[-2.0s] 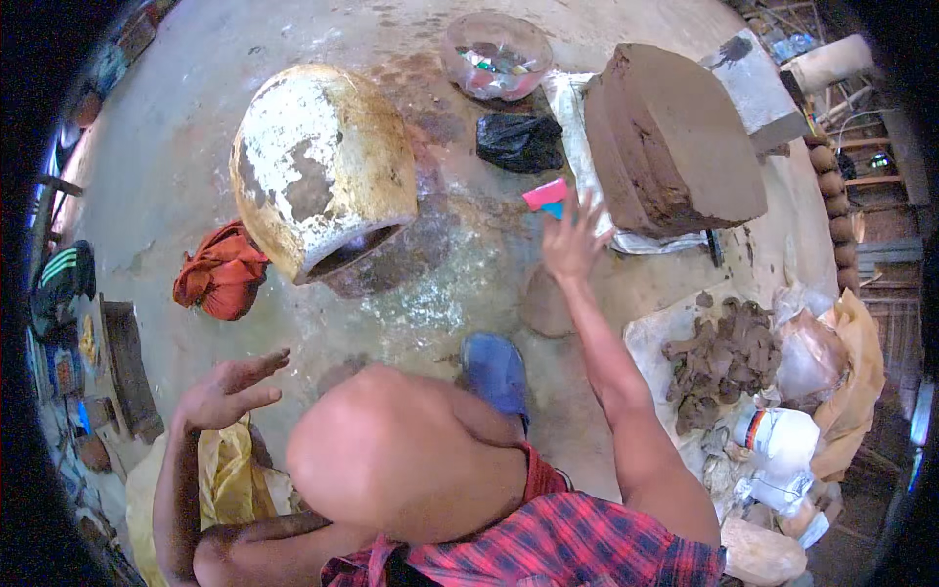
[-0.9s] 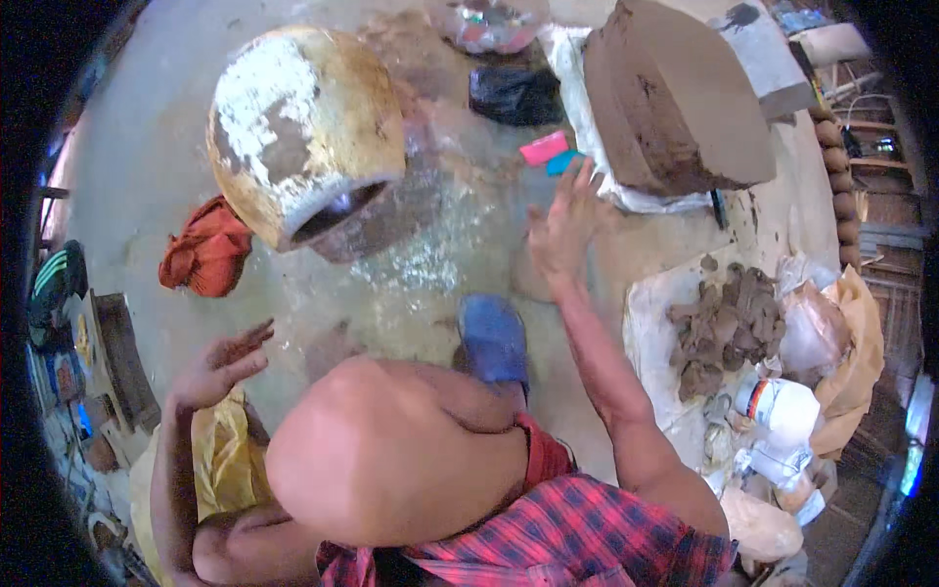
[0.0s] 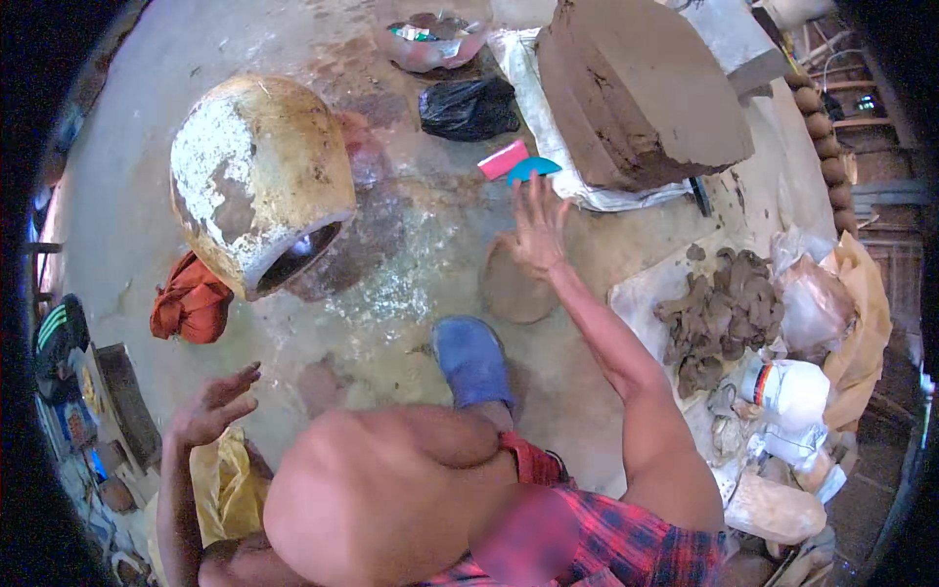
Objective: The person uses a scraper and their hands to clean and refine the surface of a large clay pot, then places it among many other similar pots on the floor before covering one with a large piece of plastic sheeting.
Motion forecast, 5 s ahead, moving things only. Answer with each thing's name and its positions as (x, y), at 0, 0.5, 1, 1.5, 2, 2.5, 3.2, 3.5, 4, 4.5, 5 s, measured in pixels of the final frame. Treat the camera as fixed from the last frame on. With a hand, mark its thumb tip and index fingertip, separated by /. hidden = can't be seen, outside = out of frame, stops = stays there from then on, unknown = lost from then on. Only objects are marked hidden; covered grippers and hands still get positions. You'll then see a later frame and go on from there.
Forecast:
left hand: (256, 406)/(254, 368) (250, 403)/(247, 364) (256, 403)/(252, 363) (242, 410)/(240, 375) (250, 417)/(249, 382) (253, 412)/(251, 375) (253, 417)/(252, 382) (257, 407)/(255, 369) (255, 394)/(251, 359) (256, 395)/(249, 355) (277, 406)/(272, 356)
right hand: (490, 238)/(516, 181) (498, 267)/(518, 221) (490, 247)/(528, 200) (523, 255)/(560, 221) (498, 185)/(539, 150) (452, 232)/(478, 181) (490, 281)/(526, 233) (515, 260)/(549, 216) (499, 211)/(535, 168) (487, 267)/(506, 222) (512, 244)/(526, 231)

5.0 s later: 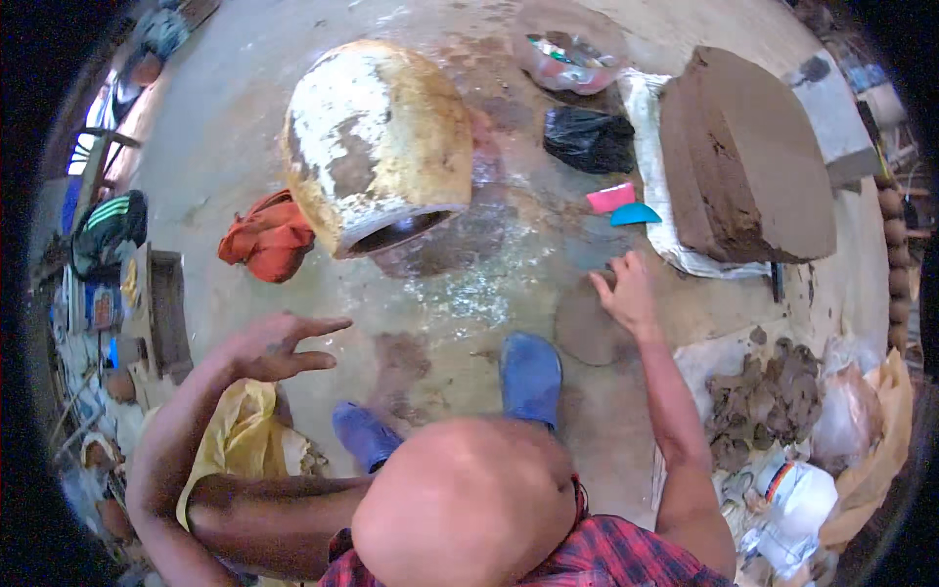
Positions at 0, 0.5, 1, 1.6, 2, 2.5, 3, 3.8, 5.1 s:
flat round clay slab: (594, 318) (596, 283) (521, 284) (417, 260) (396, 235) (395, 235) (399, 236) (397, 231) (389, 234)
left hand: (333, 367)/(340, 319) (529, 299)/(543, 323) (431, 254)/(502, 241) (393, 296)/(388, 286) (369, 260)/(350, 252) (351, 247)/(298, 224) (362, 248)/(307, 209) (357, 245)/(312, 207) (353, 239)/(356, 188)
right hand: (596, 279)/(612, 270) (627, 305)/(632, 285) (578, 308)/(596, 278) (466, 260)/(472, 236) (447, 231)/(455, 209) (445, 210)/(465, 168) (449, 224)/(462, 162) (456, 220)/(463, 163) (440, 210)/(380, 167)

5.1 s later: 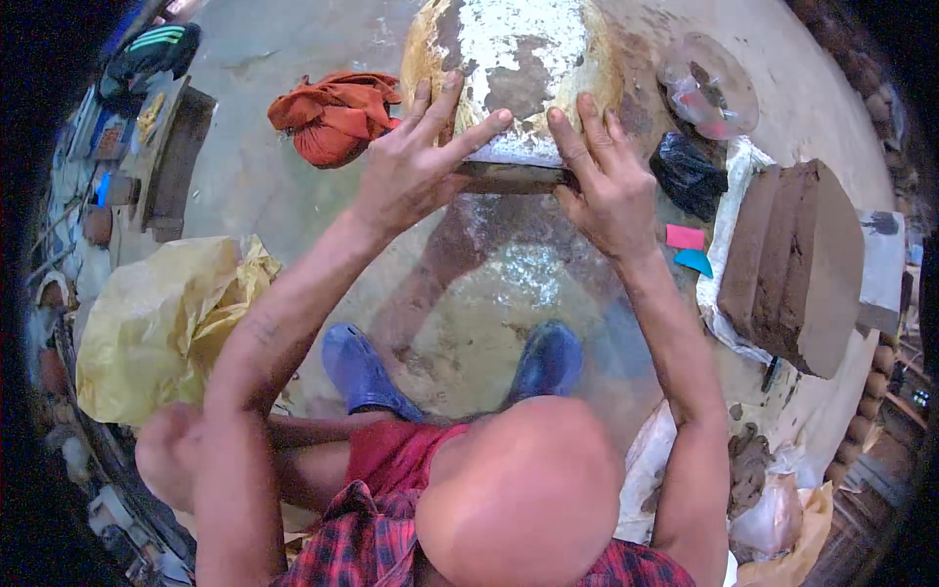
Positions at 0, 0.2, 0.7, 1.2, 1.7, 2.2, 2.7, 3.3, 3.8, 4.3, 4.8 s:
flat round clay slab: (514, 179) (520, 178) (523, 178) (520, 175) (509, 180) (502, 177) (501, 179) (502, 179) (496, 177) (495, 178) (486, 179)
left hand: (459, 162)/(508, 114) (468, 162)/(520, 115) (480, 175)/(523, 113) (500, 170)/(518, 108) (489, 187)/(524, 113) (459, 191)/(405, 108) (452, 173)/(395, 109) (464, 186)/(406, 120) (466, 186)/(421, 132) (470, 190)/(442, 155) (477, 192)/(457, 167)
right hand: (566, 180)/(551, 111) (567, 180)/(556, 107) (560, 183)/(561, 110) (545, 181)/(561, 109) (511, 182)/(562, 113) (555, 208)/(615, 160) (545, 189)/(596, 154) (536, 192)/(563, 169) (529, 189)/(548, 175) (521, 194)/(538, 185) (508, 195)/(527, 183)

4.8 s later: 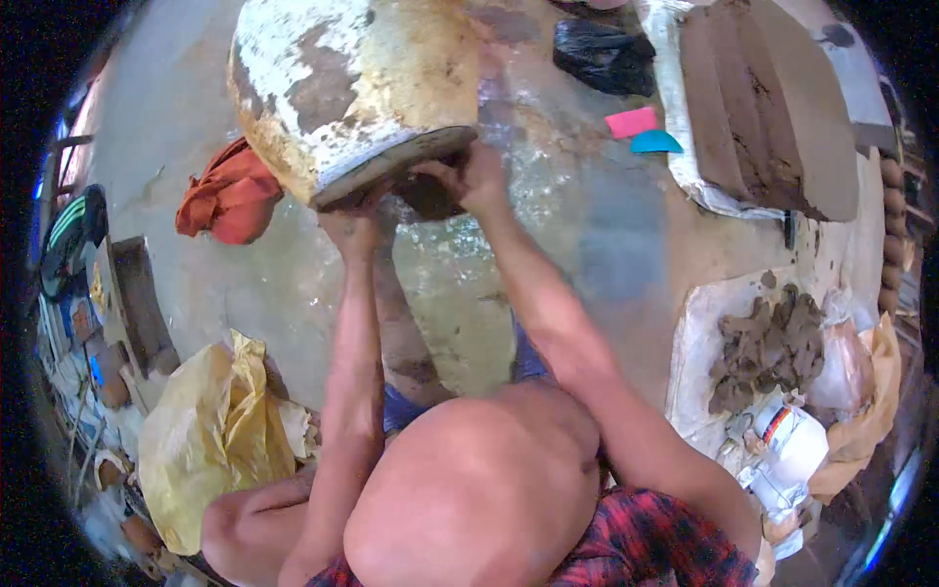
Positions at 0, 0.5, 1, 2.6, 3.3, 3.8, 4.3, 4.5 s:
large white and ochre pot mold: (354, 85) (353, 83) (345, 80) (380, 65) (373, 62) (369, 58) (389, 54) (389, 54)
flat round clay slab: (395, 169) (390, 167) (380, 168) (426, 144) (421, 143) (422, 134) (436, 138) (442, 137)
left hand: (392, 185)/(363, 173) (387, 182)/(365, 173) (378, 200)/(339, 178) (376, 179)/(310, 147) (385, 172)/(318, 147) (393, 157)/(324, 144) (407, 160)/(418, 142) (411, 179)/(426, 169)
right hand: (422, 173)/(438, 150) (403, 180)/(450, 129) (392, 182)/(449, 135) (466, 126)/(488, 61) (450, 126)/(493, 59) (430, 136)/(490, 62) (487, 135)/(483, 113) (485, 155)/(480, 142)

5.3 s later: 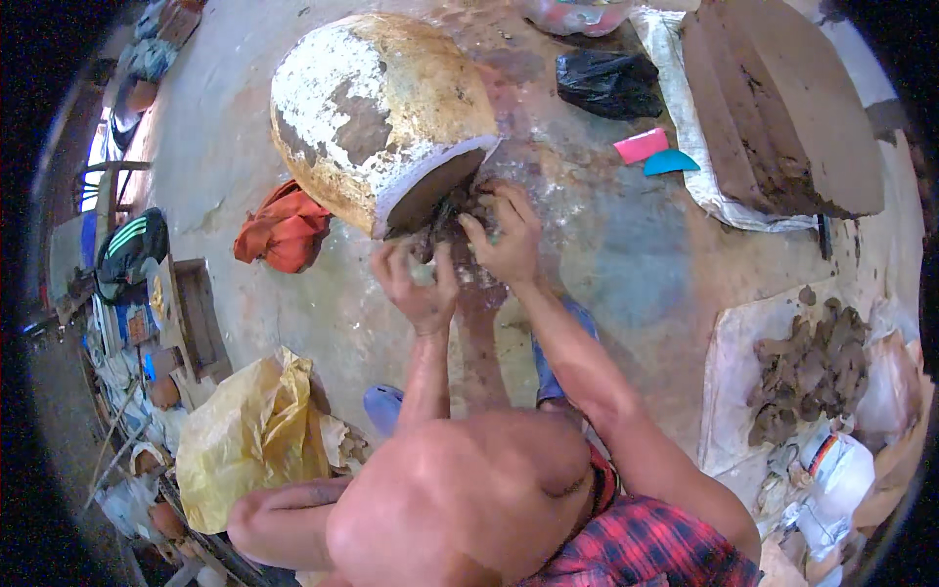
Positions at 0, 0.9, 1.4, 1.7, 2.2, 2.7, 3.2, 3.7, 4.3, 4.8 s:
large white and ochre pot mold: (381, 120) (381, 120) (381, 120) (386, 99) (399, 94) (414, 93) (401, 97) (399, 101) stops
flat round clay slab: (431, 189) (431, 189) (431, 189) (433, 183) (455, 169) (469, 146) (456, 158) (471, 141) (460, 161) (454, 161)
pink plastic scraper: (641, 145) (641, 145) (641, 145) (641, 145) (640, 141) (554, 120) (502, 116) (459, 176) (498, 118) (481, 168)
lump of clay trimmings: (453, 227) (465, 265) (813, 355) hidden hidden hidden hidden hidden hidden hidden
left hand: (434, 246)/(413, 237) (427, 263)/(447, 245) (566, 252)/(579, 176) (423, 188)/(416, 122) (445, 145)/(441, 97) (472, 148)/(457, 73) (474, 194)/(426, 111) (468, 185)/(425, 108) (446, 193)/(427, 109) (459, 186)/(425, 108)
right hand: (474, 211)/(486, 187) (456, 277)/(482, 234) (798, 345)/(821, 336) (671, 181)/(697, 169) (625, 153)/(672, 140) (550, 131)/(553, 114) (503, 125)/(501, 110) (490, 179)/(477, 158) (527, 126)/(514, 102) (511, 182)/(495, 155)

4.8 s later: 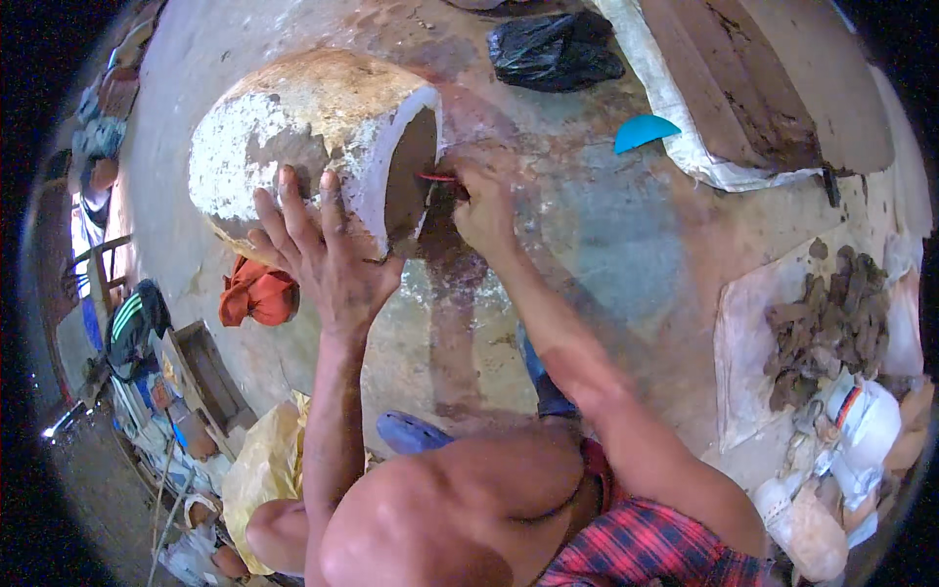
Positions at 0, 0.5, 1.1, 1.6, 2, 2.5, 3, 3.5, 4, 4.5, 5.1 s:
large white and ochre pot mold: (315, 156) (314, 158) (313, 159) (313, 159) (316, 159) (335, 160) (438, 211) (441, 277) (412, 290) (397, 292) (397, 295)
flat round clay slab: (409, 178) (412, 159) (404, 165) (398, 170) (441, 173) hidden hidden hidden hidden hidden hidden
pink plastic scraper: (439, 179) (416, 208) (571, 103) (580, 118) stops
left hand: (405, 226)/(332, 167) (414, 230)/(334, 167) (448, 203)/(433, 133) (188, 217)/(173, 212) (216, 193)/(236, 172) (203, 164)/(222, 140) (338, 310)/(205, 145) (380, 420)/(225, 264) (366, 358)/(289, 250) (341, 340)/(285, 286) (370, 333)/(287, 283)
right hand: (470, 193)/(446, 168) (434, 232)/(420, 214) (542, 172)/(581, 101) (838, 310)/(853, 303) (323, 53)/(357, 22) (432, 88)/(444, 41) (570, 243)/(580, 193) (591, 286)/(586, 234) (803, 82)/outside (363, 217)/(383, 154) (375, 181)/(392, 146)

